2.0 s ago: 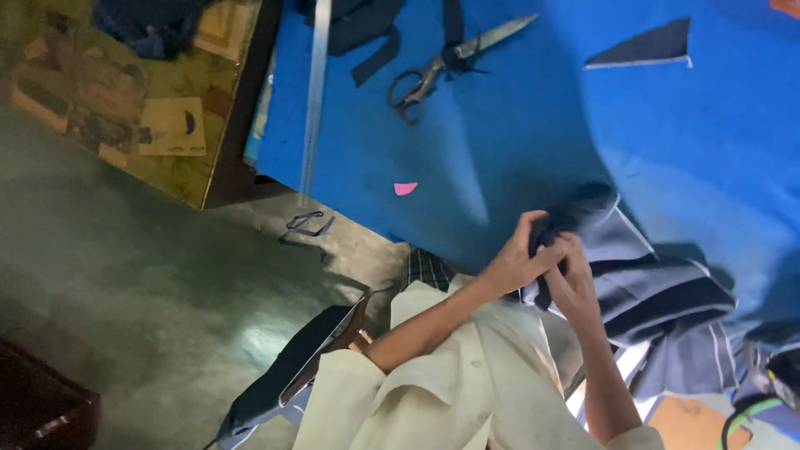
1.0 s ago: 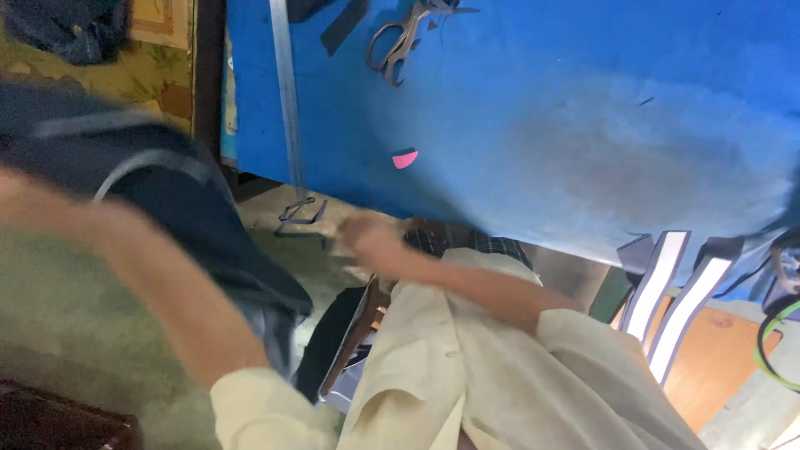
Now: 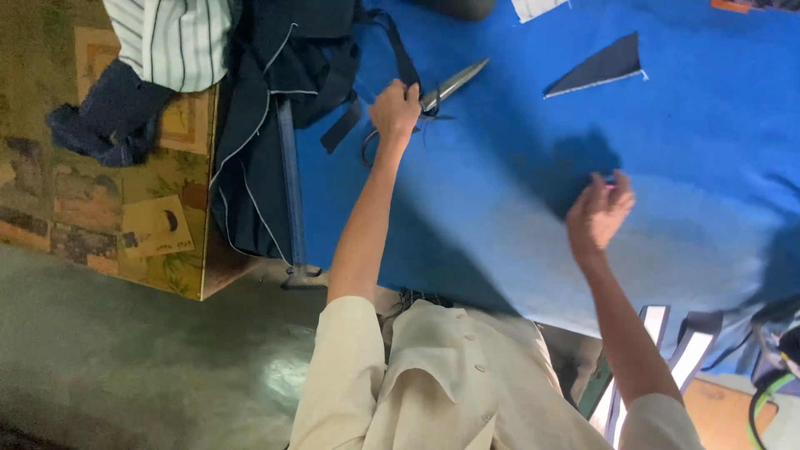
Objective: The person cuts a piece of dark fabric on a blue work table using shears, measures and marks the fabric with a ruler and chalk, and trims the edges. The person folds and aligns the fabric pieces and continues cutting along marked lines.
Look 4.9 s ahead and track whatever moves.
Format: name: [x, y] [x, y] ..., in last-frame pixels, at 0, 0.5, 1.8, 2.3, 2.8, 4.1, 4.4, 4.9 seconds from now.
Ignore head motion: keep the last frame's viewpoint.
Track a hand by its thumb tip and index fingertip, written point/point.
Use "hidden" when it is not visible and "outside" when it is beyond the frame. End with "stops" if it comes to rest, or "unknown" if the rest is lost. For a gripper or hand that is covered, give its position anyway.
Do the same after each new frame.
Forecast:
long dark fabric strip: hidden hidden outside [373, 49] [447, 128] [498, 245] [481, 239] [510, 246]
small triangular dark fabric scrap: [605, 66] [593, 57] [547, 59] stops
left hand: [413, 84]/[406, 101] [307, 77]/[303, 70] outside unknown
right hand: [600, 189]/[594, 175] [575, 61]/[587, 41] [591, 132]/[593, 124] [393, 125]/[455, 25] [596, 179]/[634, 153] [666, 285]/[684, 286] [662, 276]/[678, 303] [607, 340]/[641, 313]

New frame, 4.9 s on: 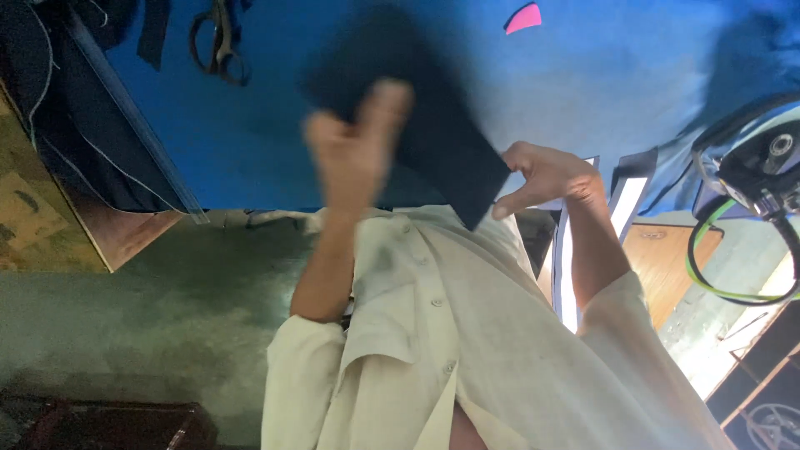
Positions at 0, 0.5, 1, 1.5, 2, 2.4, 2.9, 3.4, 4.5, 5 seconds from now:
navy trouser panel with white stitched edges: hidden hidden hidden hidden hidden hidden hidden hidden [152, 147] [370, 228]
long dark fabric strip: [419, 125] [468, 130] [485, 124] [489, 129] [477, 128] [454, 139] stops
left hand: [383, 119]/[390, 116] [324, 124]/[311, 122] [325, 132]/[343, 118] [297, 124]/[311, 120] [254, 123]/[270, 120] [258, 116]/[270, 109] [124, 140]/[124, 131] outside [131, 63]/[101, 41] [255, 221]/[247, 227]
right hand: [496, 210]/[534, 169] [589, 130]/[615, 132] [441, 150]/[444, 140] [367, 143]/[366, 129] [327, 123]/[307, 108] [373, 120]/[356, 106] [404, 132]/[403, 112] [267, 172]/[265, 165] [211, 168]/[191, 151] [435, 235]/[437, 246]

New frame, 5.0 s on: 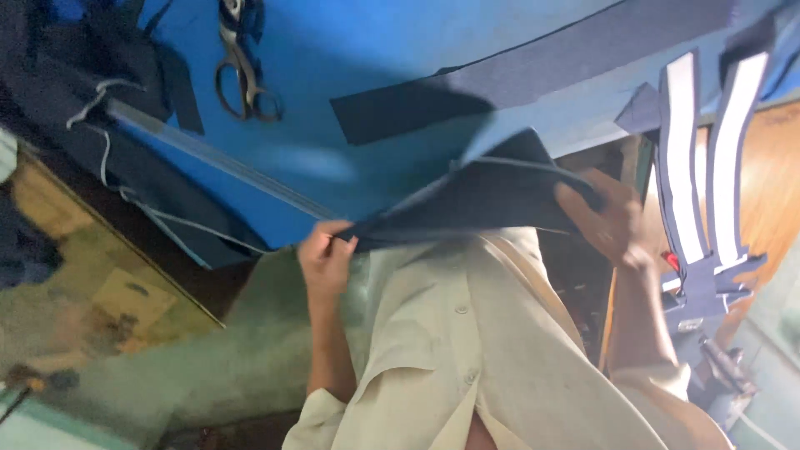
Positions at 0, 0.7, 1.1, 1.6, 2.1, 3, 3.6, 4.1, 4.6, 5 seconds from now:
navy trouser panel with white stitched edges: [475, 200] [425, 170] [428, 162] [442, 159] [431, 163] [416, 165] [410, 167] [446, 202] [421, 182] [414, 132]
left hand: [352, 231]/[346, 239] [368, 128]/[364, 119] [349, 132]/[350, 123] [391, 123]/[371, 115] [335, 121]/[309, 122] [333, 120]/[306, 123] [295, 124]/[288, 125] [412, 203]/[406, 154] [344, 212]/[338, 198] [328, 148]/[305, 132]
right hand: [555, 183]/[559, 195] [492, 193]/[494, 188] [487, 181]/[487, 174] [492, 178]/[495, 169] [490, 175]/[492, 179] [474, 177]/[473, 170] [465, 179]/[465, 170] [487, 239]/[464, 226] [490, 168]/[488, 152] [488, 111]/[498, 113]

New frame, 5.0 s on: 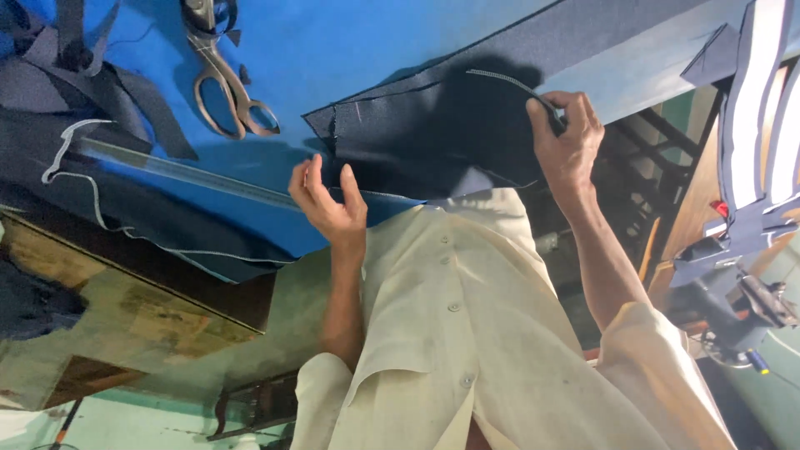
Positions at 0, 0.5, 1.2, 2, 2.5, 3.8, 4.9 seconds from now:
navy trouser panel with white stitched edges: [444, 138] [436, 141] [433, 139] [449, 140] [469, 130] [469, 114] [484, 118]
left hand: [346, 168]/[317, 155] [350, 185]/[345, 197] [505, 170]/[518, 152] [520, 152]/[530, 128] [520, 142]/[539, 116] [349, 181]/[340, 177] [350, 186]/[342, 192]
right hand: [531, 100]/[542, 99] [527, 85]/[540, 89] [525, 79]/[538, 81] [607, 143]/[601, 145] [685, 177]/[688, 163] [501, 63]/[526, 40] [496, 54]/[510, 62]

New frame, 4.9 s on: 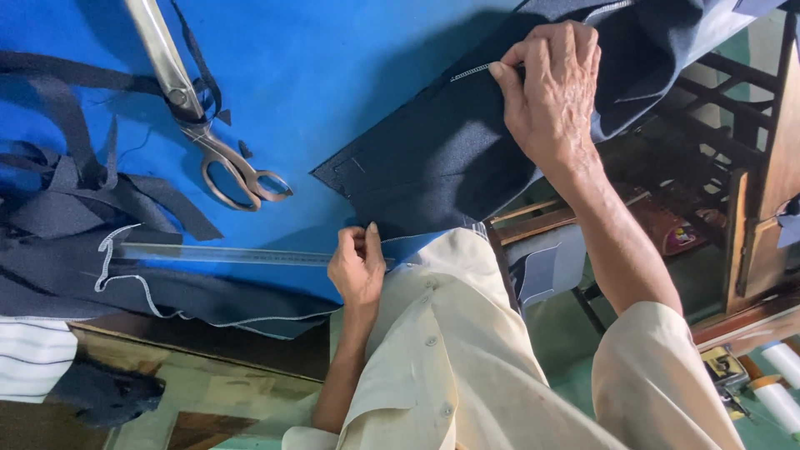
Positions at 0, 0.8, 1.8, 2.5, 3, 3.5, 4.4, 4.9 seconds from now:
navy trouser panel with white stitched edges: [500, 131] [478, 131] stops
large metal tailor's shears: [190, 115] [200, 122] [362, 260] [375, 256] [379, 244] [378, 261] [374, 258] [371, 256]
left hand: [374, 229]/[367, 236] [259, 193]/[226, 180] [391, 298]/[387, 319] [396, 296]/[392, 313] [397, 289]/[397, 305] [395, 295]/[397, 308] [392, 293]/[394, 301] [388, 287]/[393, 300]
right hand: [497, 57]/[516, 60] [389, 186]/[385, 158] [420, 163]/[431, 113] [390, 197]/[392, 146] [418, 155]/[434, 98] [392, 198]/[383, 182] [369, 199]/[355, 181] [369, 196]/[357, 179]

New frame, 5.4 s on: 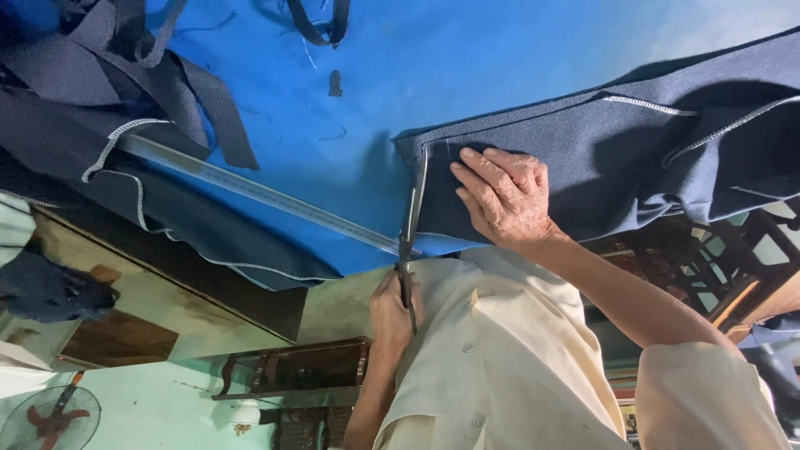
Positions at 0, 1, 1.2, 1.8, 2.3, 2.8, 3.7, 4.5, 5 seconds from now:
large metal tailor's shears: [408, 244] [285, 193] [284, 170] [302, 162] [308, 162] [313, 166] [328, 164] [369, 164] [386, 163]
left hand: [410, 274]/[411, 295] [253, 243]/[243, 234] [238, 214]/[211, 212] [253, 197]/[245, 186] [272, 191]/[254, 200] [280, 194]/[260, 200] [303, 198]/[288, 200] [349, 196]/[335, 198] [369, 195]/[353, 197]
right hand: [459, 189]/[452, 169] [457, 201]/[467, 186] [456, 189]/[475, 176] [451, 189]/[459, 173] [455, 187]/[462, 174] [460, 185]/[467, 172] [455, 182]/[462, 170] [458, 183]/[467, 170] [460, 183]/[469, 170]

